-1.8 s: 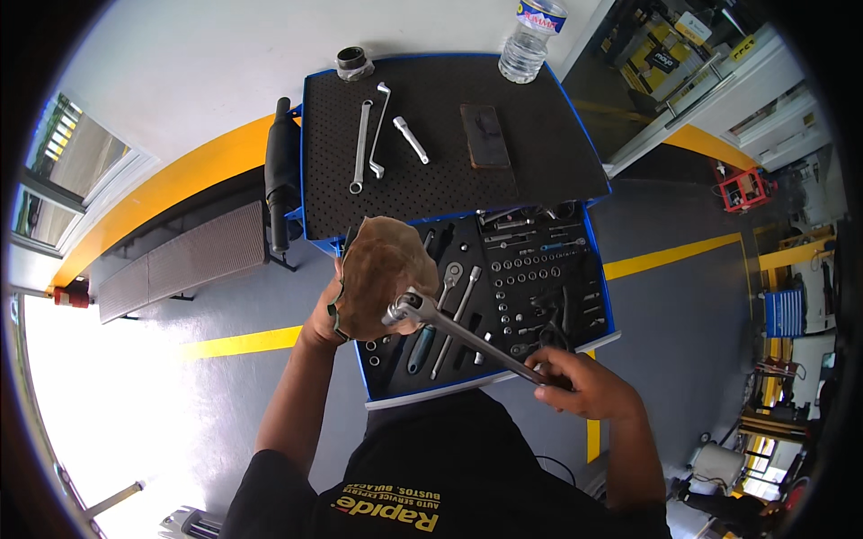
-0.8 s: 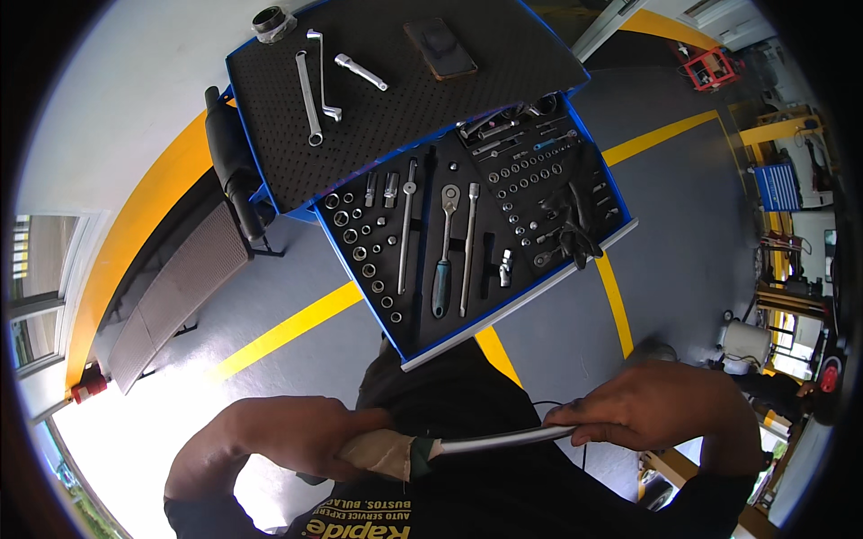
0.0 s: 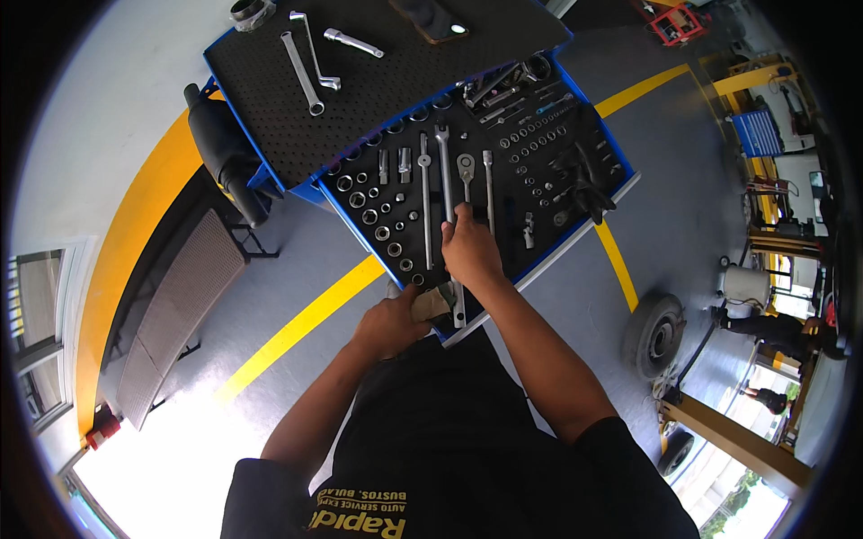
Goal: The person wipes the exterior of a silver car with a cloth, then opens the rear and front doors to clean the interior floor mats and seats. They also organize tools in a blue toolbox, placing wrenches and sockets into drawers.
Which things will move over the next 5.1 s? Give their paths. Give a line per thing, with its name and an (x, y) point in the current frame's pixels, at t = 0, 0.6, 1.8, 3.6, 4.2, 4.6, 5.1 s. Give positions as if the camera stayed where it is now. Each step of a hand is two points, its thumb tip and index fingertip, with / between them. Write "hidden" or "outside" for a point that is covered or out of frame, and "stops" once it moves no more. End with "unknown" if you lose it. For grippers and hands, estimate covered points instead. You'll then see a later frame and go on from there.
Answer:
tan and green cloth rag: (431, 305) (455, 322) (505, 296) (360, 56) (507, 234) (498, 239) (499, 220)
long chrome breaker bar: (449, 216) (446, 215) (462, 192) stops
chrome deep socket: hidden hidden (526, 312) (586, 216) (611, 175) (580, 178) (620, 147)
short chrome extension bar: (353, 43) (353, 43) (353, 43) hidden (524, 208) (526, 209) (529, 224)
black work gloves: (589, 182) (589, 182) (589, 182) (589, 182) (589, 182) (574, 161) (605, 148)
blue drawer of ratchets and sockets: (472, 189) (490, 175) stops
left hand: (426, 329)/(415, 293) (436, 328)/(439, 294) (479, 295)/(510, 269) (369, 40)/(349, 44) (507, 250)/(502, 222) (493, 254)/(487, 204) (501, 234)/(488, 207)
right hand: (446, 223)/(459, 215) (442, 204)/(472, 219) (528, 333)/(536, 299) (566, 217)/(565, 221) (598, 174)/(600, 172) (570, 184)/(583, 156) (607, 150)/(603, 142)

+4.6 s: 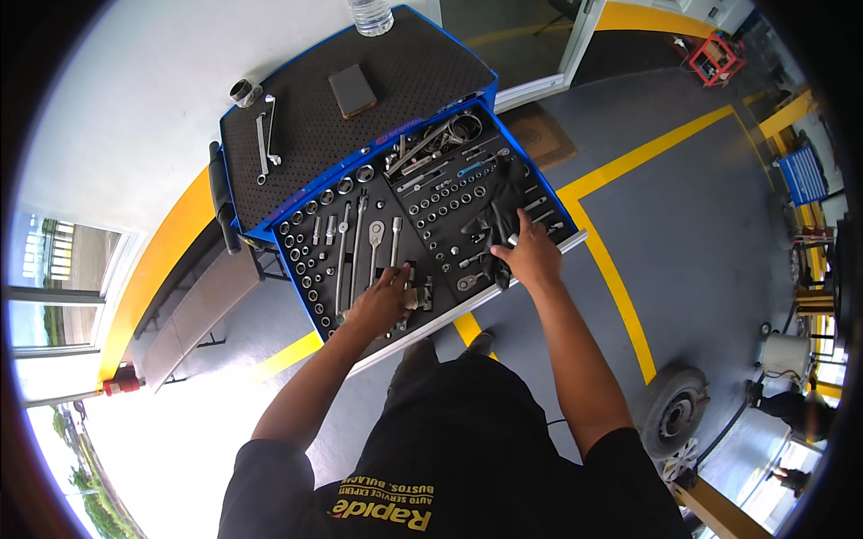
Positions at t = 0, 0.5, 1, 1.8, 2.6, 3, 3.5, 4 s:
tan and green cloth rag: (413, 298) (416, 280) (424, 272) (262, 173) (285, 406) (305, 426) (348, 421) (403, 380)
chrome deep socket: (515, 240) (551, 203) (484, 190) (526, 354) (455, 271) (433, 244) (449, 281) (514, 346)
short chrome extension bar: (407, 274) (401, 287) (394, 302) (394, 302) hidden hidden hidden hidden
longer offset ring wrench: (262, 147) (262, 147) (264, 148) (269, 149) (277, 346) (281, 384) (330, 359) (419, 320)
shorter offset ring wrench: (271, 129) (271, 129) (277, 132) (286, 138) (277, 361) (282, 392) (326, 369) (402, 332)
black work gloves: (503, 222) (520, 206) (457, 168) (443, 192) hidden hidden hidden hidden
blue drawer of wrenches: hidden hidden hidden hidden (443, 259) (429, 231) (430, 235) (452, 280)
left hand: (406, 310)/(407, 265) (416, 293)/(407, 267) (414, 278)/(412, 268) (274, 178)/(260, 183) (280, 386)/(285, 373) (305, 412)/(303, 405) (357, 406)/(352, 397) (408, 379)/(403, 365)
right hand: (501, 247)/(523, 216) (530, 208)/(534, 199) (460, 190)/(484, 179) (506, 352)/(511, 349) (438, 269)/(439, 272) (435, 220)/(431, 217) (448, 247)/(442, 250) (500, 330)/(502, 335)

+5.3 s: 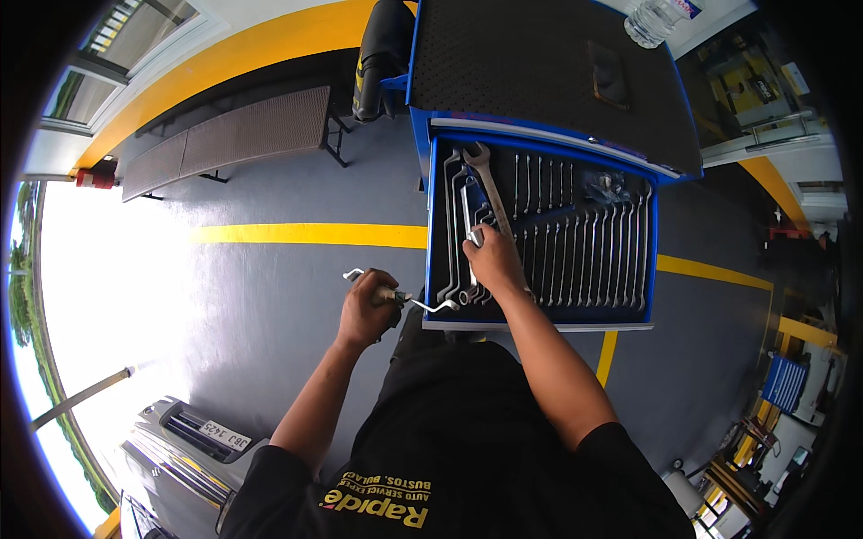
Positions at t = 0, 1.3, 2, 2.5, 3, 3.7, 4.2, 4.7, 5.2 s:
tan and green cloth rag: (388, 299) (398, 282) (463, 231) (457, 237) (460, 230) (425, 249) (415, 283) (453, 175) (488, 261)
chrome deep socket: (476, 237) (471, 237) (488, 268) (468, 262) (474, 261) (475, 256) (473, 267) (490, 288) (534, 277)
longer offset ring wrench: (468, 236) (459, 228) (473, 239) (473, 239) (473, 239) (473, 239) (473, 239) (471, 243) (528, 289)
shorter offset ring wrench: (401, 295) (411, 274) (478, 243) (470, 240) (473, 245) (481, 245) stops
left hand: (391, 302)/(390, 286) (401, 285)/(402, 271) (461, 240)/(468, 221) (459, 241)/(453, 232) (471, 226)/(457, 230) (437, 231)/(420, 214) (423, 263)/(419, 251) (466, 191)/(462, 185) (490, 264)/(488, 244)
right hand: (467, 243)/(476, 236) (462, 252)/(474, 231) (468, 268)/(472, 266) (461, 268)/(472, 263) (463, 267)/(474, 261) (464, 261)/(476, 250) (468, 271)/(469, 262) (478, 289)/(482, 282) (472, 267)/(481, 263)

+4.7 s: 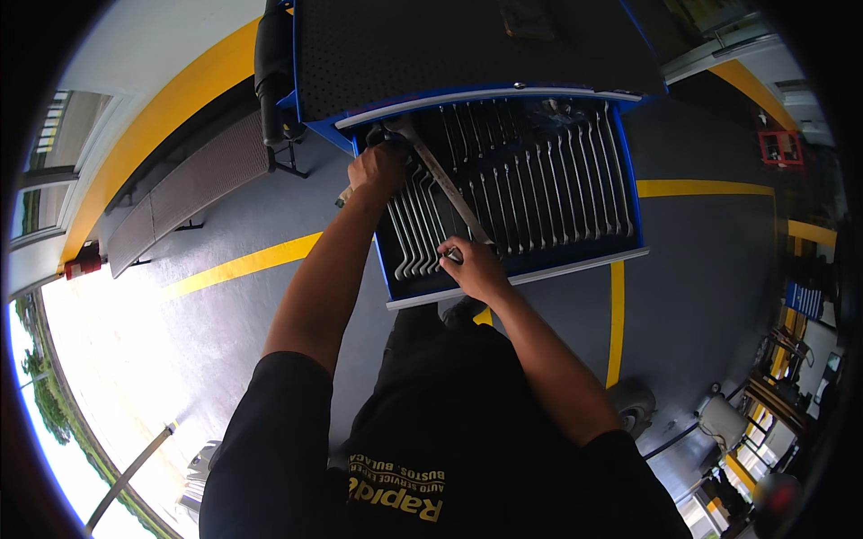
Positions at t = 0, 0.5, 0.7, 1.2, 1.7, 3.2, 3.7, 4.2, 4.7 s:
tan and green cloth rag: (384, 151) (423, 232) (355, 221) (476, 280) (444, 251) (371, 311) (383, 294) (402, 267) (393, 261)
chrome deep socket: (454, 256) (485, 233) (505, 219) (647, 280) (617, 375) (466, 273) hidden hidden hidden
longer offset ring wrench: (411, 216) (446, 254) (489, 250) (588, 280) (545, 340) (436, 245) (407, 220) (403, 198) (400, 206)
left hand: (402, 163)/(398, 157) (428, 234)/(416, 213) (352, 204)/(352, 179) (400, 239)/(479, 244) (424, 217)/(452, 235) (359, 293)/(381, 294) (387, 281)/(382, 279) (404, 273)/(389, 269) (396, 265)/(382, 263)
right hand: (442, 260)/(445, 251) (414, 241)/(426, 235) (475, 217)/(477, 231) (666, 248)/(646, 272) (573, 357)/(570, 356) (441, 220)/(439, 225) (406, 222)/(410, 217) (408, 197)/(419, 189) (406, 194)/(425, 200)

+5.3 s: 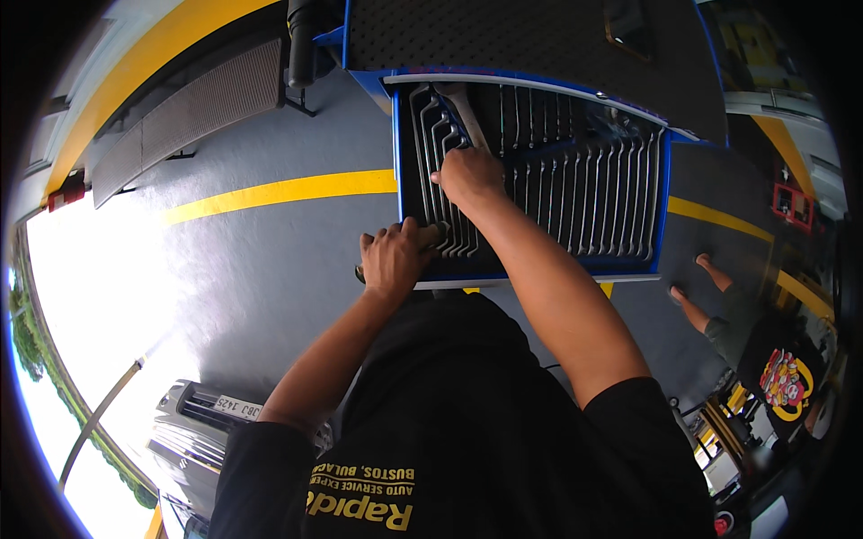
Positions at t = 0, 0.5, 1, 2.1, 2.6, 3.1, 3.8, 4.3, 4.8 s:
tan and green cloth rag: (427, 240) (436, 288) (428, 177) (479, 131) (467, 207) (453, 276) (465, 242) (472, 127) (539, 120)
chrome deep socket: hidden (517, 221) (581, 337) (518, 320) (537, 249) (514, 207) (505, 212) (501, 214) hidden
blue drawer of wrenches: (530, 182) (536, 177) (550, 129) (531, 98) stops
blue drawer of deep sockets and bits: hidden hidden hidden (513, 130) (506, 162) (502, 190) (517, 190) stops
left hand: (430, 252)/(411, 238) (442, 274)/(425, 263) (433, 175)/(420, 170) (461, 126)/(471, 116) (456, 202)/(479, 204) (444, 254)/(459, 250) (455, 236)/(467, 237) (459, 121)/(457, 110) (531, 105)/(523, 100)
right hand: (433, 176)/(461, 172) (497, 219)/(507, 221) (587, 321)/(587, 314) (520, 309)/(514, 309) (539, 237)/(537, 240) (512, 214)/(515, 202) (502, 210)/(515, 214) (502, 207)/(507, 216) (540, 292)/(539, 296)

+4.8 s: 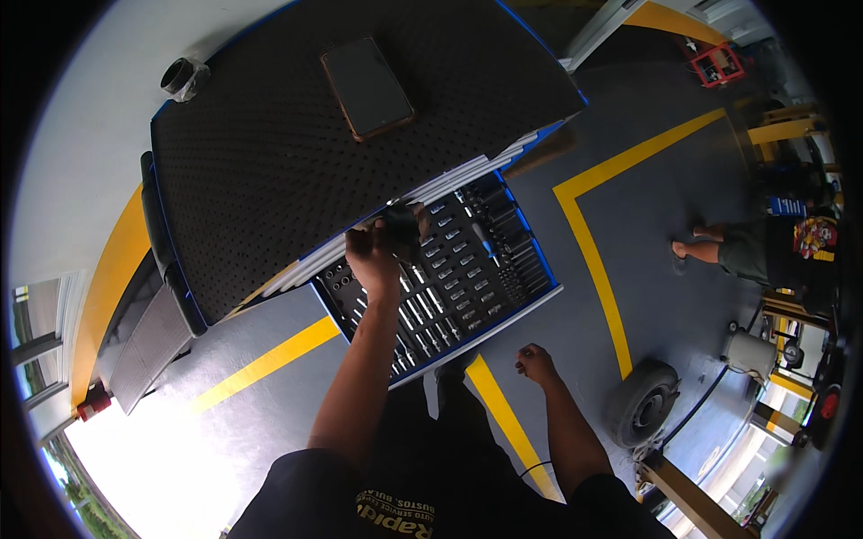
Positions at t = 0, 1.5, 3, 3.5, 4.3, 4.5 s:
tan and green cloth rag: (395, 229) (385, 217) (320, 221) (446, 229) (407, 408) (475, 418)
blue drawer of deep sockets and bits: (438, 280) (438, 280) (438, 280) (438, 280) (475, 319) (520, 347)
left hand: (378, 224)/(372, 220) (360, 206)/(355, 204) (303, 210)/(294, 206) (448, 210)/(447, 207) (404, 393)/(413, 387) (484, 413)/(480, 395)
right hand: (515, 352)/(517, 355) (528, 405)/(526, 406) (525, 397)/(522, 397) (536, 403)/(534, 404) (558, 410)/(554, 410) (550, 419)/(546, 418)

